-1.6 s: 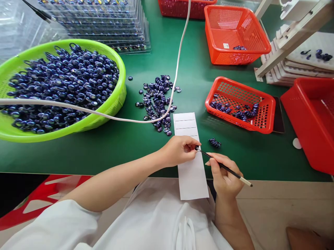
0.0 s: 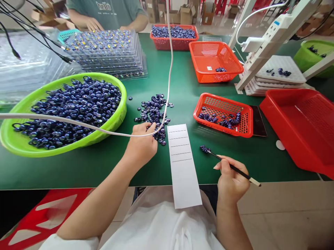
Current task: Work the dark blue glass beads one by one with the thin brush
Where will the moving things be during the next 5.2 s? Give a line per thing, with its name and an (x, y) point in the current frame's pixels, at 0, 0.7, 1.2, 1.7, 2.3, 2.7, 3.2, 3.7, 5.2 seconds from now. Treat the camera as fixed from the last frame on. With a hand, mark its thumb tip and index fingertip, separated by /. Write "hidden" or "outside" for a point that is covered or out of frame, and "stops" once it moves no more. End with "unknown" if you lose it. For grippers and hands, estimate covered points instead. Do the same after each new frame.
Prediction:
thin black brush with pale end: (235, 169) (235, 169) (230, 165) (216, 159) (215, 159) (216, 163) (216, 162) (217, 162) (221, 166)
dark blue glass bead: hidden (201, 148) (185, 149) hidden hidden hidden hidden hidden (188, 152)
left hand: (153, 136)/(159, 125) (199, 150)/(204, 147) (186, 151)/(191, 148) (184, 158)/(188, 155) (182, 163)/(189, 159) (182, 163)/(190, 158) (182, 164)/(190, 160) (182, 165)/(189, 161) (194, 155)/(195, 150)
right hand: (224, 160)/(225, 161) (225, 160)/(226, 161) (220, 159)/(220, 159) (204, 156)/(205, 158) (203, 156)/(204, 157) (204, 159)/(203, 159) (204, 158)/(204, 158) (205, 158)/(205, 159) (211, 161)/(213, 161)

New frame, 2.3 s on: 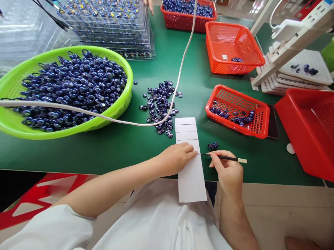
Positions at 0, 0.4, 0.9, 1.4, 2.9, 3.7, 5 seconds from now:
thin black brush with pale end: (225, 158) (226, 161) (226, 160) (227, 161) (233, 166) (233, 166) (227, 165)
left hand: (188, 158)/(196, 155) (189, 158)/(197, 153) (188, 158)/(196, 155) (189, 159)/(195, 157) (205, 152)/(204, 147) (201, 152)/(204, 147) (200, 155)/(204, 150)
right hand: (212, 153)/(212, 154) (213, 156)/(212, 156) (213, 155)/(213, 155) (215, 156)/(214, 156) (222, 160)/(225, 160) (223, 160)/(226, 161) (215, 159)/(216, 157)

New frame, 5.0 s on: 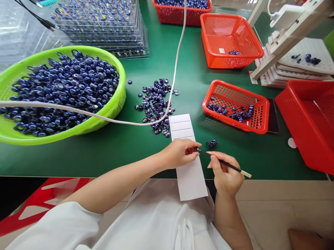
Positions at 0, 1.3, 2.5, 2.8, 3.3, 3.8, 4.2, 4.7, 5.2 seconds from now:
thin black brush with pale end: (226, 163) (223, 171) (224, 162) (222, 163) (229, 164) (246, 167) (243, 167) (239, 164) (220, 153)
dark blue glass bead: (196, 149) (195, 148) (195, 149) (195, 149) (185, 139) hidden hidden hidden hidden
left hand: (198, 154)/(203, 148) (196, 153)/(201, 148) (195, 153)/(201, 148) (196, 154)/(201, 149) (186, 141)/(192, 135) (201, 143)/(207, 133) (207, 143)/(209, 144) (194, 143)/(201, 142) (180, 153)/(188, 152)
right hand: (213, 157)/(214, 155) (208, 163)/(207, 161) (212, 157)/(211, 155) (210, 158)/(209, 154) (218, 159)/(218, 154) (237, 159)/(237, 158) (235, 159)/(235, 159) (231, 157)/(230, 156) (207, 150)/(208, 152)

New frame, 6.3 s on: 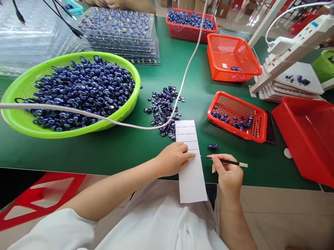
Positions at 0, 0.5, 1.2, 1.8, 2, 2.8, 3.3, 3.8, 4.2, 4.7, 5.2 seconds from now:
thin black brush with pale end: (225, 160) (234, 167) (230, 167) (227, 167) (227, 167) (225, 170) (224, 169) (226, 168) (227, 171) (246, 170) (247, 171)
dark blue glass bead: hidden hidden (197, 153) (198, 155) (198, 155) (197, 155) (197, 155) (197, 155) (197, 153) (192, 138) (187, 124)
left hand: (187, 157)/(195, 156) (201, 151)/(202, 151) (197, 157)/(204, 155) (196, 158)/(205, 155) (196, 158)/(205, 155) (195, 159)/(202, 157) (195, 159)/(203, 156) (195, 159)/(203, 156) (196, 157)/(202, 154) (191, 140)/(197, 131) (206, 149)/(207, 149)
right hand: (214, 156)/(214, 157) (226, 161)/(228, 163) (220, 162)/(222, 162) (216, 162)/(216, 162) (214, 163)/(216, 162) (211, 166)/(212, 164) (212, 165)/(214, 162) (213, 164)/(213, 161) (215, 166)/(216, 163) (239, 161)/(238, 163) (238, 163)/(238, 163)

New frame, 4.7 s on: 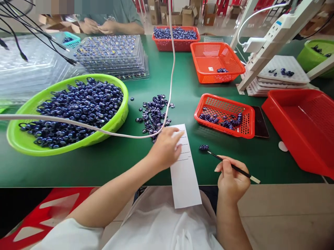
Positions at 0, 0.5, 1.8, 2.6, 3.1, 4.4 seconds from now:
thin black brush with pale end: (234, 167) (234, 168) (213, 160) (214, 164) (213, 162) (212, 161)
dark blue glass bead: (180, 142) (173, 129) stops
left hand: (180, 144)/(185, 134) (197, 151)/(198, 151) (185, 159)/(188, 157) (186, 159)/(189, 157) (180, 164)/(185, 163) (182, 162)/(187, 162)
right hand: (226, 160)/(226, 161) (226, 161)/(226, 162) (201, 157)/(203, 159) (202, 161)/(202, 161) (202, 159)/(203, 160) (201, 158)/(202, 159)

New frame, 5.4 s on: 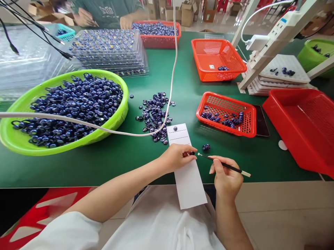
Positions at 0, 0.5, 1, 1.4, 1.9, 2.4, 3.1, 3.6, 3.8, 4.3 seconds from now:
thin black brush with pale end: (225, 165) (225, 165) (221, 165) (220, 165) (220, 165) (218, 166) (218, 170) (218, 167) (218, 167) (226, 170)
left hand: (195, 157)/(197, 152) (193, 157)/(198, 151) (195, 160)/(195, 153) (195, 160)/(195, 153) (195, 160)/(195, 153) (195, 160)/(195, 154) (194, 158)/(195, 154) (194, 159)/(195, 154) (195, 159)/(195, 154) (169, 135)/(172, 129)
right hand: (217, 159)/(217, 160) (215, 160)/(216, 160) (211, 160)/(211, 160) (209, 160)/(209, 159) (208, 159)/(208, 158) (206, 162)/(207, 160) (206, 164)/(206, 161) (206, 163)/(206, 161) (206, 162)/(206, 160) (214, 165)/(215, 163)

